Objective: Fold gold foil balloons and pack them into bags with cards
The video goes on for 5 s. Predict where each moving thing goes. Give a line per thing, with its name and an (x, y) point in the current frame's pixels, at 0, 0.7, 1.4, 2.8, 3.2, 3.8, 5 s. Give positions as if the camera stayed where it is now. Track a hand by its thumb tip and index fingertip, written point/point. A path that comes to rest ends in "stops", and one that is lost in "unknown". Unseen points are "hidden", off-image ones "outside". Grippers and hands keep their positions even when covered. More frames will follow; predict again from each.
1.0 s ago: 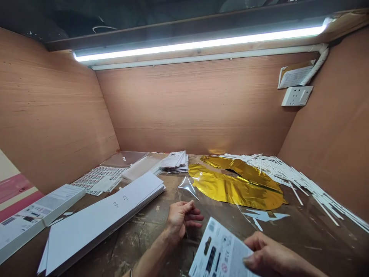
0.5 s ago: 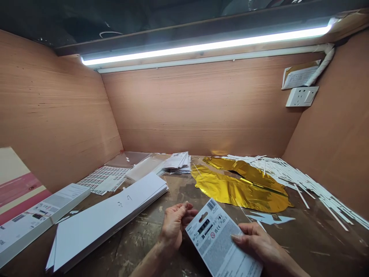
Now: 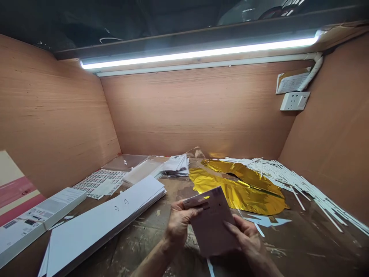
folded printed header card: (212, 222) (211, 220) (209, 212) (204, 209) (213, 198) (198, 198) (197, 190)
clear plastic bag: (205, 227) (211, 232) (209, 221) (205, 213) (215, 201) (202, 203) (199, 192)
white plastic straw: hidden hidden hidden hidden (267, 194) (236, 205) hidden
left hand: (205, 209)/(205, 200) (210, 233)/(213, 228) (200, 214)/(202, 214) (198, 225)/(204, 217) (209, 205)/(209, 205) (216, 214)/(217, 213) (195, 205)/(197, 202)
right hand: (226, 223)/(220, 223) (225, 228)/(223, 235) (221, 220)/(217, 223) (320, 199)/(321, 202) (295, 209)/(283, 206) (261, 222)/(252, 226) outside

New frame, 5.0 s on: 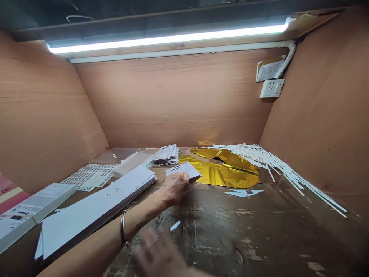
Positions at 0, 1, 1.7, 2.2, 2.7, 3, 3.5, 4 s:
folded printed header card: (183, 172) (185, 191) (182, 191) (185, 189) (186, 190) (185, 189) (185, 190) (186, 192)
clear plastic bag: (185, 174) (187, 195) (183, 194) (187, 193) (187, 193) (185, 191) (186, 193) (188, 196)
left hand: (182, 185)/(184, 183) (190, 208)/(187, 204) (214, 203)/(212, 200) (200, 198)/(199, 186) (197, 195)/(196, 182) (198, 198)/(196, 184) unknown
right hand: outside/(130, 265) (206, 226)/(202, 226) (214, 197)/(210, 197) unknown

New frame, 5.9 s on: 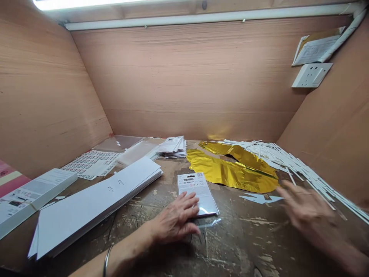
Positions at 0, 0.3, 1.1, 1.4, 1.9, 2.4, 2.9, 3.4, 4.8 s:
folded printed header card: (197, 195) (196, 196) (192, 189) (185, 156) (174, 140) (175, 138) (176, 145) stops
clear plastic bag: (198, 199) (196, 197) (192, 189) (185, 156) (174, 140) (175, 138) (176, 145) stops
gold foil balloon: (231, 172) (231, 172) (231, 172) (231, 172) (231, 172) (231, 172) (231, 172) (230, 166) (234, 160)
left hand: (199, 233)/(203, 211) (196, 257)/(201, 218) (184, 200)/(183, 206) (165, 165)/(168, 165) (166, 149)/(168, 152) (183, 141)/(182, 137) (182, 142)/(180, 138) (198, 138)/(196, 133) (233, 143)/(233, 147)
right hand: (276, 209)/(263, 194) (223, 219)/(217, 222) (209, 200)/(209, 187) (202, 170)/(205, 160) (185, 152)/(190, 147) (176, 147)/(177, 144) (241, 162)/(239, 157) (261, 165)/(259, 169) (268, 163)/(269, 168)

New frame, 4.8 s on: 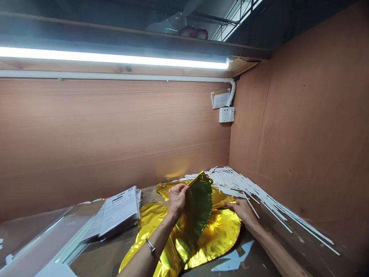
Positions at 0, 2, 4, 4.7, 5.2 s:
gold foil balloon: (187, 227) (172, 227) outside outside outside
left hand: (189, 188)/(191, 192) outside outside outside outside

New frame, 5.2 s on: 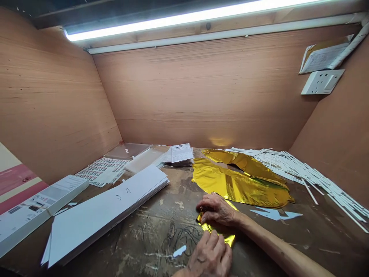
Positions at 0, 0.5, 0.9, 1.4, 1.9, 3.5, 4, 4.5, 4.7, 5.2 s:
gold foil balloon: (217, 224) (215, 223) (211, 213) (213, 209) (215, 210) hidden hidden (227, 203) (219, 226) (215, 227)
white printed fold-over card: (112, 203) (112, 203) (112, 203) (112, 203) (112, 203) (115, 206) (114, 202) (182, 218) (190, 217) (193, 209)
left hand: (238, 266)/(229, 246) (231, 254)/(225, 242) (232, 266)/(221, 226) (206, 227)/(213, 221) (200, 209)/(203, 207) (143, 216)/(136, 190) (119, 202)/(122, 206) (176, 235)/(182, 219) (181, 228)/(190, 218) (171, 188)/(170, 182)
right hand: (200, 222)/(199, 212) (197, 204)/(195, 195) (234, 245)/(220, 238) (233, 225)/(223, 223) (227, 217)/(227, 209) unknown

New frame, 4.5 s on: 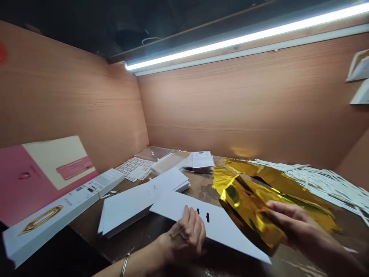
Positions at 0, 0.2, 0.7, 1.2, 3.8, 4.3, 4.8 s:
gold foil balloon: (253, 213) (242, 238) (238, 239) hidden hidden hidden hidden
white printed fold-over card: (205, 220) (213, 221) (217, 214) (241, 237) hidden hidden (256, 189)
clear plastic bag: hidden hidden hidden hidden (171, 163) (172, 162) (220, 183)
left hand: (199, 234)/(204, 221) (204, 229)/(212, 222) (196, 190)/(193, 184) (236, 270)/(238, 231) (173, 161)/(172, 160) (172, 160)/(172, 160) (218, 188)/(219, 180)
right hand: (261, 210)/(263, 224) (250, 231)/(262, 241) (254, 238)/(264, 250) (247, 236)/(249, 240) unknown

